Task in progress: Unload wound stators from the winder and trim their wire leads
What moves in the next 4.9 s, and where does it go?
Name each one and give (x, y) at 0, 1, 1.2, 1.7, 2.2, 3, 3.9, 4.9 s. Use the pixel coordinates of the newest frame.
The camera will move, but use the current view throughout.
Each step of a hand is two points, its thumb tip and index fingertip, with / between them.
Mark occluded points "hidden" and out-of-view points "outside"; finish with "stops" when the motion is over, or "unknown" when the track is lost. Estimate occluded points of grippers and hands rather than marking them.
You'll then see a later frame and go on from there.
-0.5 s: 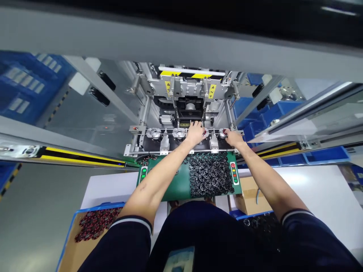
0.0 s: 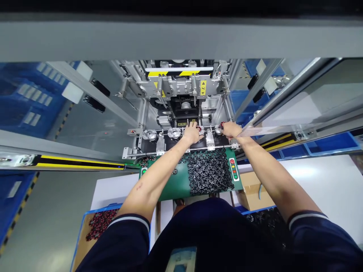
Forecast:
red-wound stator: (199, 131) (165, 180) (166, 179) hidden hidden (168, 178) stops
red-wound stator: (206, 148) (179, 189) (173, 179) stops
unwound stator core: hidden hidden hidden (174, 162) (166, 170) (154, 191) (158, 194) (161, 197)
unwound stator core: hidden hidden hidden (181, 161) (176, 167) (250, 180) (242, 186) (241, 185)
left hand: (202, 136)/(198, 131) (167, 181)/(166, 182) (166, 184)/(167, 184) (175, 166)/(176, 161) (169, 174)/(166, 169) (160, 193)/(153, 185) (163, 194)/(156, 190) (167, 196)/(162, 193)

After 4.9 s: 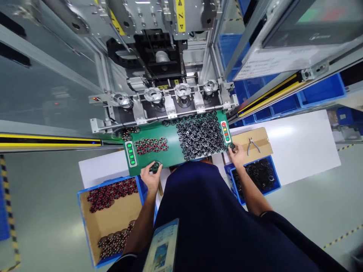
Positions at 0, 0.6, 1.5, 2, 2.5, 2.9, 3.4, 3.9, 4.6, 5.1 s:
unwound stator core: (154, 167) (106, 100) (115, 97) (119, 100) stops
unwound stator core: (232, 147) (159, 95) (152, 92) (152, 95) stops
unwound stator core: hidden hidden hidden hidden hidden (163, 128) (147, 154) (161, 157) (147, 166) (143, 166)
unwound stator core: hidden hidden hidden hidden hidden hidden (73, 183) (181, 160) (237, 147) (238, 146)
left hand: (160, 165)/(154, 163) (116, 107)/(106, 97) (118, 103)/(117, 93) (127, 114)/(116, 93) (162, 134)/(162, 130) (167, 128)/(165, 126) (150, 160)/(142, 148) (166, 162)/(158, 151) (155, 164)/(149, 162) (148, 164)/(143, 163)
right hand: (230, 148)/(233, 145) (162, 102)/(158, 95) (156, 96)/(150, 89) (157, 111)/(146, 91) (167, 136)/(168, 130) unknown

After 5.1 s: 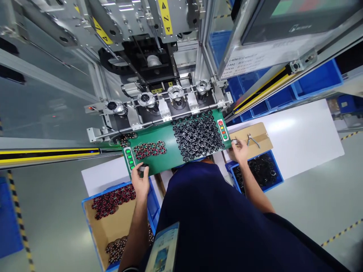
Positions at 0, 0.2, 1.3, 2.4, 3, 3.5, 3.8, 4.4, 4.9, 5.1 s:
red-wound stator: (163, 150) (163, 150) (163, 150) (163, 150) (163, 150) (163, 150) (163, 150) (161, 152) (166, 182) (172, 198)
unwound stator core: (142, 168) (146, 167) (173, 87) hidden (175, 90) stops
unwound stator core: (235, 143) (235, 142) (205, 82) (204, 82) stops
left hand: (147, 167)/(142, 166) (153, 166)/(144, 164) (175, 92)/(174, 83) (182, 106)/(176, 87) (119, 118)/(110, 102) (153, 106)/(144, 89) (144, 116)/(129, 102) (166, 153)/(164, 152) (170, 182)/(163, 181) (174, 203)/(162, 200)
right hand: (233, 142)/(235, 139) (230, 144)/(235, 139) (205, 87)/(204, 78) (204, 86)/(201, 81) (207, 99)/(201, 81) (181, 103)/(173, 84) (204, 98)/(200, 78) (231, 144)/(228, 135) (226, 147)/(224, 140) (225, 148)/(224, 139)

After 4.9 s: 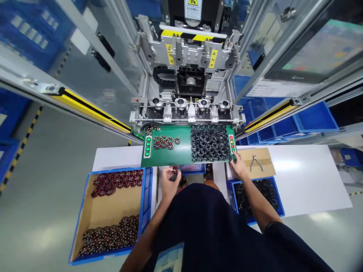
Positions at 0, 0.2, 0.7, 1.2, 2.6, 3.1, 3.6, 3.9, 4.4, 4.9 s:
red-wound stator: (174, 172) (175, 189) (220, 190) (264, 197) (241, 205) (251, 205) (237, 208) (235, 209) (227, 201) (224, 205)
left hand: (179, 172)/(173, 170) (177, 192)/(167, 188) (218, 195)/(219, 183) (256, 202)/(259, 199) (241, 201)/(238, 200) (230, 190)/(224, 192) (241, 211)/(247, 193) (239, 207)/(246, 203) (242, 210)/(232, 192) (245, 207)/(232, 197)
right hand: (232, 159)/(231, 153) (232, 159)/(231, 152) (243, 177)/(237, 162) (266, 198)/(258, 174) (241, 209)/(238, 179) (255, 210)/(245, 174) (238, 213)/(232, 180) (247, 196)/(248, 194) (238, 205)/(240, 203) (230, 208)/(227, 192)

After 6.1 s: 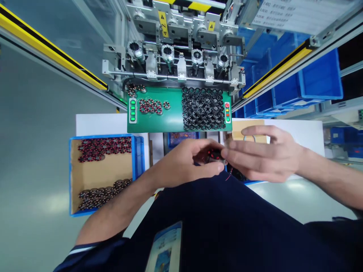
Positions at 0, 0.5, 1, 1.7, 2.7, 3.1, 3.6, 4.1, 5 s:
copper-wound stator: (166, 105) (166, 105) (166, 105) (166, 105) (166, 105) (166, 105) (173, 112) (218, 131) (239, 128)
red-wound stator: (216, 156) (226, 166) (227, 161) (222, 155) (172, 130) (178, 120) stops
left hand: (223, 164)/(230, 156) (223, 158)/(233, 155) (225, 168)/(236, 171) (220, 159)/(228, 150) (175, 132)/(174, 132) (170, 116)/(166, 112) (177, 115)/(174, 111) (208, 140)/(209, 132) (219, 121)/(213, 130)
right hand: (228, 160)/(227, 157) (228, 170)/(238, 171) (228, 168)/(235, 171) (229, 162)/(246, 166) (226, 157)/(228, 157) (206, 165)/(208, 165) (201, 152)/(203, 152) (220, 134)/(209, 117) (243, 131)/(233, 107)

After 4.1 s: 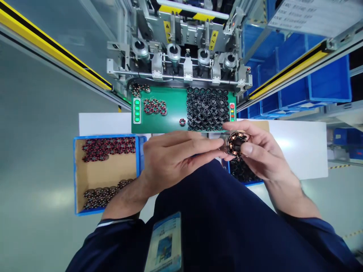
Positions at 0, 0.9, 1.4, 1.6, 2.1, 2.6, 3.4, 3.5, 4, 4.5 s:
copper-wound stator: (237, 144) (254, 138) (246, 137) (242, 144) (244, 139) (234, 149) (238, 139) (236, 141) (233, 142) (232, 136)
left hand: (225, 152)/(229, 146) (232, 130)/(225, 137) (233, 133)/(232, 135) (242, 141)/(238, 138) (221, 138)/(214, 126) (243, 159)/(257, 134) (251, 146)/(252, 127) (251, 142)/(251, 128) (238, 137)/(241, 129) (232, 138)/(231, 141)
right hand: (240, 148)/(225, 127) (261, 143)/(247, 116) (248, 146)/(243, 118) (241, 152)/(239, 122) (248, 146)/(239, 117) (235, 156)/(239, 137) (252, 145)/(254, 144) (255, 141)/(256, 141) (238, 138)/(234, 133) (240, 151)/(245, 150)

